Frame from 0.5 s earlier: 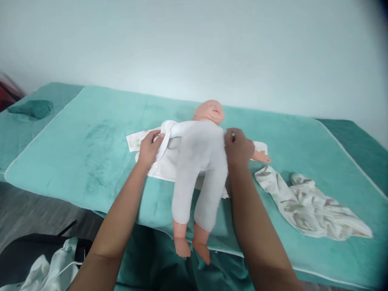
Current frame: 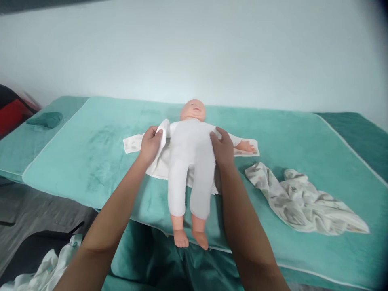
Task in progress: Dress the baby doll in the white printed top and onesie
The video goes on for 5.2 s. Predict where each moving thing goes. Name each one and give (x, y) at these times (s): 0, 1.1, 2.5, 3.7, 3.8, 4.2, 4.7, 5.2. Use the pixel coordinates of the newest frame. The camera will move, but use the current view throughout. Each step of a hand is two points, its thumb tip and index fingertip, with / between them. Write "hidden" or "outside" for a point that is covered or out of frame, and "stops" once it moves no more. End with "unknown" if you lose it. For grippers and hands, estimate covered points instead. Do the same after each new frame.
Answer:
baby doll: (192, 150) (180, 150) (164, 145) (172, 152) (172, 152) (172, 152) (170, 151) (172, 140)
white printed baby top: (165, 154) (203, 156) (205, 156) (176, 149) (173, 147) (170, 149) (169, 147) (172, 133)
left hand: (162, 130)/(163, 133) (196, 130)/(196, 125) (195, 133)/(196, 128) (151, 144)/(156, 141) (150, 146)/(155, 142) (150, 144)/(155, 142) (159, 149)/(158, 136) (164, 142)/(160, 128)
right hand: (212, 132)/(215, 129) (230, 134)/(231, 132) (252, 127)/(229, 128) (195, 146)/(193, 137) (189, 152)/(186, 145) (196, 150)/(199, 151) (189, 148)/(190, 141) (188, 143)/(192, 129)

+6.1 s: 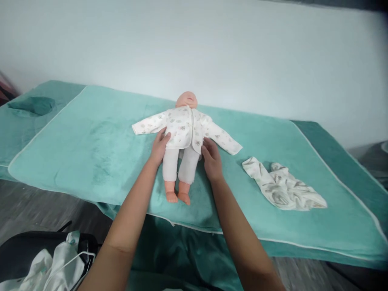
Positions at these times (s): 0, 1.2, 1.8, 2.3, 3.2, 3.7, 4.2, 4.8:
white printed baby pants: (283, 188) (190, 164) (167, 174) (171, 188) (151, 182) (181, 188) (177, 185) (180, 179)
left hand: (170, 133)/(167, 128) (183, 198)/(181, 178) (151, 176)/(149, 159) (198, 258)/(179, 151) (170, 168)/(142, 168) (205, 246)/(184, 215) (174, 162)/(175, 150) (183, 193)/(183, 169)

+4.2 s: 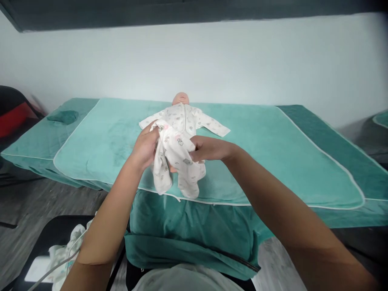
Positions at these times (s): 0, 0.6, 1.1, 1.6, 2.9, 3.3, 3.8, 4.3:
white printed baby pants: (177, 158) (178, 154) (174, 164) (178, 173) (182, 153) (177, 153) (175, 149) (175, 148)
left hand: (167, 122)/(169, 121) (174, 142)/(176, 136) (174, 146)/(181, 151) (180, 156)/(179, 153) (184, 134)/(186, 131) (177, 134)/(176, 133) (177, 126)/(177, 131) (175, 133)/(173, 131)
right hand: (183, 157)/(188, 160) (187, 109)/(173, 123) (184, 128)/(178, 133) (188, 169)/(184, 166) unknown

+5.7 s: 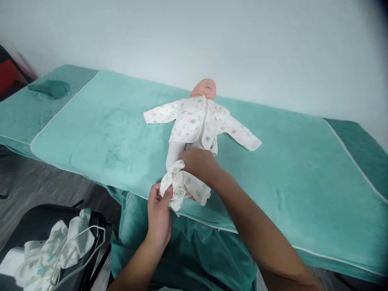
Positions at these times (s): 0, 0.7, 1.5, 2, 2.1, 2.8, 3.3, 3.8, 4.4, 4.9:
white printed baby pants: (182, 186) (184, 189) (184, 185) (182, 187) (182, 187) (180, 184) (179, 177) (178, 177) (177, 174) (178, 170)
left hand: (171, 185)/(169, 185) (169, 187)/(168, 185) (167, 177)/(167, 176) (165, 174)/(166, 174) (164, 173)/(165, 174) (161, 160)/(162, 168) (165, 137)/(164, 143) (160, 159)/(158, 164) (159, 159)/(158, 167) (163, 143)/(160, 148)
right hand: (180, 165)/(186, 166) (180, 167)/(185, 169) (182, 166)/(183, 166) (180, 168)/(184, 168) (178, 168)/(183, 168) (172, 165)/(182, 167) (178, 170)/(179, 162) (179, 160)/(180, 160) (182, 153)/(180, 147) (178, 163)/(180, 153)

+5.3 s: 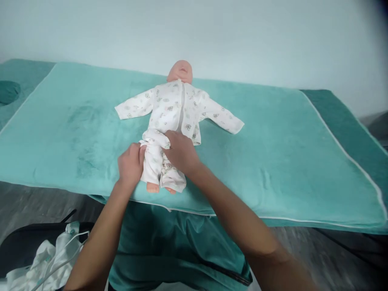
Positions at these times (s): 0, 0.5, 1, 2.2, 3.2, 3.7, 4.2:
white printed baby pants: (161, 162) (164, 161) (164, 161) (166, 157) (167, 158) (172, 147) (176, 142)
left hand: (146, 150)/(143, 157) (153, 128)/(150, 122) (130, 118)/(126, 120) (148, 134)/(145, 135) (154, 131)/(145, 133) (162, 109)/(152, 114) (161, 101)/(155, 108)
right hand: (165, 144)/(164, 144) (179, 135)/(183, 131) (226, 122)/(224, 131) (195, 143)/(192, 142) (190, 142)/(191, 141) (199, 124)/(200, 122) (197, 106)/(198, 113)

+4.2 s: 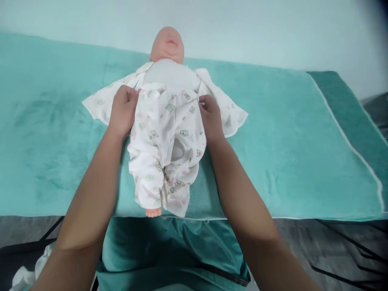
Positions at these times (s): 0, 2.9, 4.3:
left hand: (143, 92)/(137, 102) (144, 104)/(140, 100) (146, 86)/(141, 91)
right hand: (192, 98)/(193, 107) (197, 104)/(198, 105) (187, 80)/(191, 85)

